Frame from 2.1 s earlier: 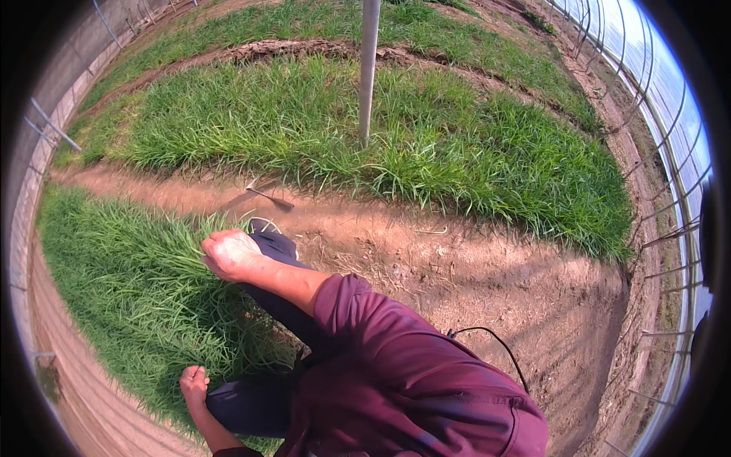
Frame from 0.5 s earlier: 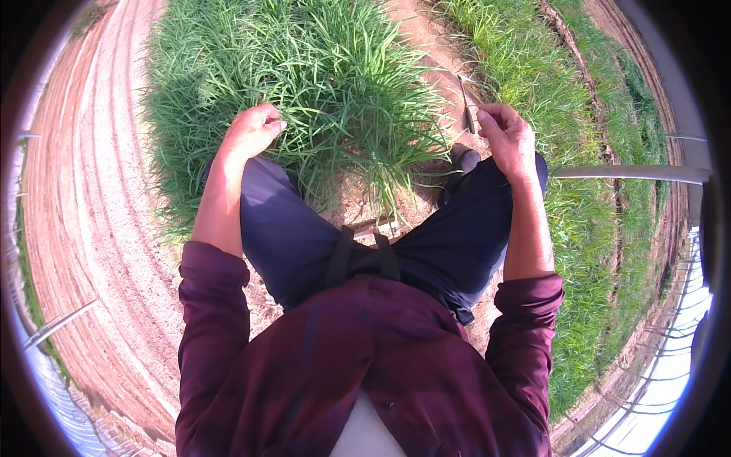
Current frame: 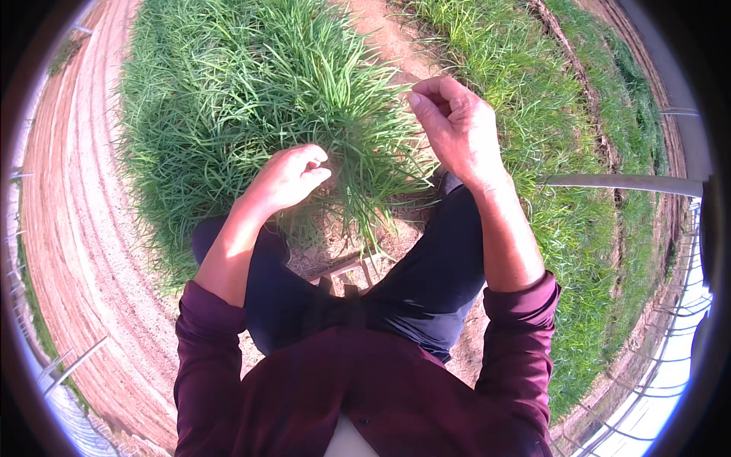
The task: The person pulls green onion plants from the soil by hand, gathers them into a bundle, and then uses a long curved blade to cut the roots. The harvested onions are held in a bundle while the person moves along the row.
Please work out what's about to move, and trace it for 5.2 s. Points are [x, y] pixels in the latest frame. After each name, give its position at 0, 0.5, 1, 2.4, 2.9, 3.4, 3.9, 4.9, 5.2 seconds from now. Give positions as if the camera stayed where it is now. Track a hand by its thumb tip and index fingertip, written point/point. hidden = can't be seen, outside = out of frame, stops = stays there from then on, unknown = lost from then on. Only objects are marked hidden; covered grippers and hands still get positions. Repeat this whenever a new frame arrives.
small metal hand hoe: [446, 117] [446, 117] [461, 108] [678, 184] [675, 191] [677, 196] [678, 195] [678, 199] [679, 203]
wooden folding stool with blue woven seat: [348, 272] [348, 272] [358, 346] [434, 289] [438, 261] [418, 262] [434, 251] [482, 190] [476, 203]
left hand: [323, 176]/[318, 163] [347, 214]/[351, 203] [343, 365]/[340, 356] [452, 335]/[437, 335] [454, 306]/[436, 304] [413, 278]/[406, 283] [434, 276]/[423, 275] [478, 185]/[475, 191] [470, 191]/[467, 203]
right hand: [414, 102]/[419, 96] [457, 144]/[468, 144] [464, 129]/[471, 139] [661, 205]/[659, 212] [660, 220]/[660, 222] [671, 228]/[665, 237] [673, 231]/[669, 233] [672, 225]/[668, 232] [676, 229]/[670, 238]

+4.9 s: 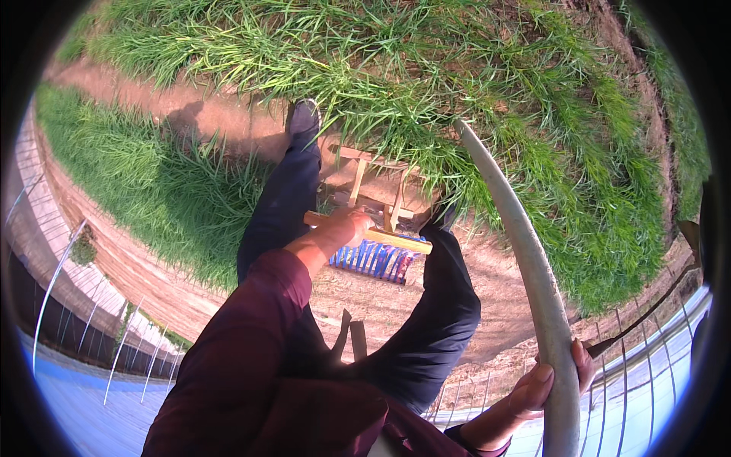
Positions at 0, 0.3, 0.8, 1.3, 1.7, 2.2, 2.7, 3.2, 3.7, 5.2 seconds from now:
small metal hand hoe: [646, 314] [640, 315] [628, 320] [614, 359] [638, 363] [571, 301] [529, 223] [474, 197] [414, 141] [220, 126]
wooden folding stool with blue woven seat: [371, 219] [372, 231] [377, 228] [382, 207] [379, 192] [385, 188] [387, 192] hidden hidden [384, 201]
left hand: [355, 234]/[362, 230] [352, 242]/[363, 239] [363, 244]/[365, 241] [366, 227]/[363, 226] [378, 207]/[378, 204] [363, 203]/[363, 202] [377, 207]/[374, 207] [409, 191]/[406, 195] [417, 195]/[425, 203] [267, 168]/[267, 162]
right hand: [546, 370]/[581, 345] [554, 378]/[584, 350] [564, 389]/[593, 358] [558, 370]/[594, 343] [585, 331]/[605, 317] [554, 283]/[578, 270] [518, 222]/[536, 213] [468, 214]/[462, 217] [426, 235]/[455, 203] [609, 299]/[628, 293]

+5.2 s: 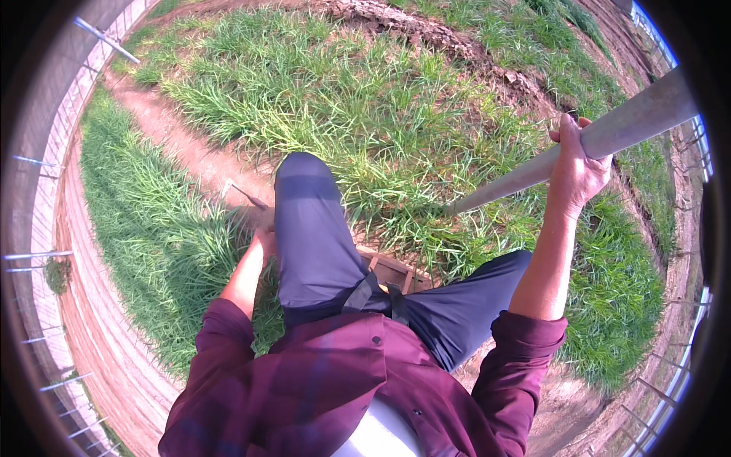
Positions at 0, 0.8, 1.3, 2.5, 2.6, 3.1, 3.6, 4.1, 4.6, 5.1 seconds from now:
left hand: [285, 230]/[284, 229] [333, 173]/[332, 170] [335, 174]/[334, 176] [304, 163]/[302, 163] [304, 163]/[303, 164] [300, 153]/[298, 156] [303, 184]/[296, 184] [309, 175]/[304, 174] [307, 174]/[304, 174] [283, 189]/[276, 184]
right hand: [564, 116]/[578, 119] [615, 174]/[614, 165] [608, 170]/[615, 160] [621, 175]/[618, 168] [621, 175]/[619, 168] [621, 173]/[617, 166] [625, 177]/[618, 172] [629, 182]/[622, 174] stops

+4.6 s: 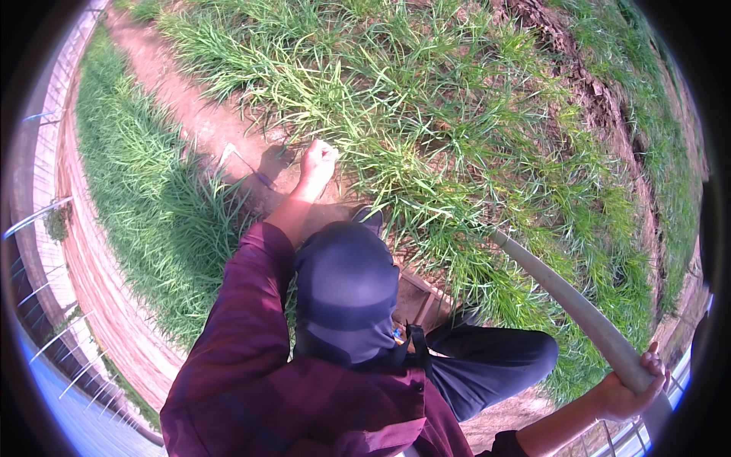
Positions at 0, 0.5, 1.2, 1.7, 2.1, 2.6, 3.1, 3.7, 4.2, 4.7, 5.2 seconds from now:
left hand: [334, 151]/[330, 151] [301, 164]/[293, 156] [314, 143]/[313, 141] [315, 141]/[313, 142] [296, 185]/[296, 180] [312, 165]/[313, 165] [310, 161]/[311, 163] [336, 197]/[327, 189] [335, 185]/[330, 188] [294, 151]/[287, 146] [306, 103]/[301, 97]

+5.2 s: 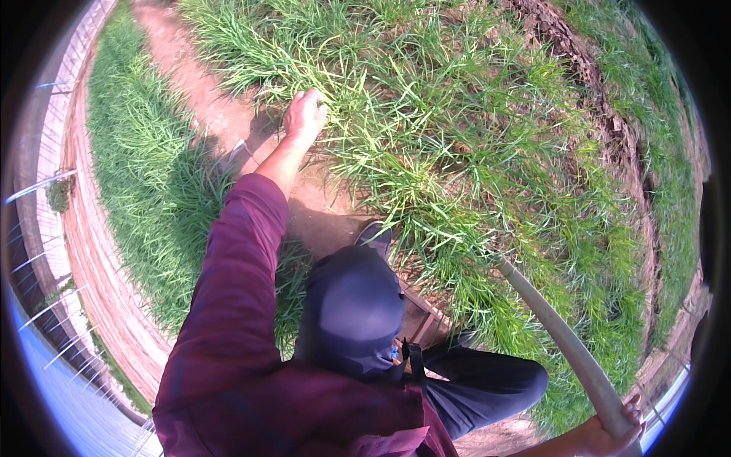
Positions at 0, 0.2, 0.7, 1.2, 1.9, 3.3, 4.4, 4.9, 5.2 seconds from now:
left hand: [325, 108]/[320, 101] [324, 105]/[321, 103] [304, 127]/[303, 127] [358, 112]/[357, 100] [362, 102]/[362, 101] [364, 139]/[358, 139] [356, 161]/[346, 156] [348, 158]/[344, 159] [330, 210]/[326, 208]

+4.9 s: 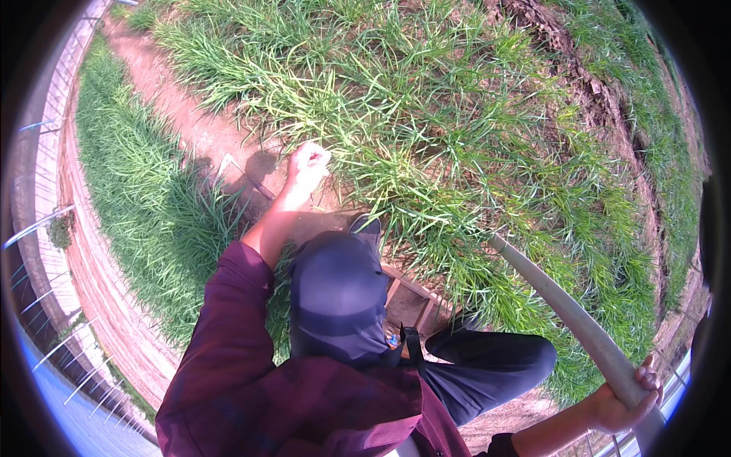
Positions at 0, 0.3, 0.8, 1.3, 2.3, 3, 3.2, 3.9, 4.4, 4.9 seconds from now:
left hand: [327, 156]/[323, 158] [319, 209]/[315, 207] [359, 173]/[353, 167] [366, 165]/[361, 161] [372, 161]/[366, 158] [334, 213]/[327, 207] [365, 167]/[360, 164] [364, 141]/[362, 142] [352, 194]/[348, 193] [369, 181]/[366, 177]
right hand: [652, 396]/[656, 385] [652, 396]/[654, 384] [655, 393]/[654, 382] [652, 399]/[656, 385] [652, 389]/[653, 375] [653, 386]/[653, 370] [653, 387]/[652, 373] [646, 408]/[653, 387] stops

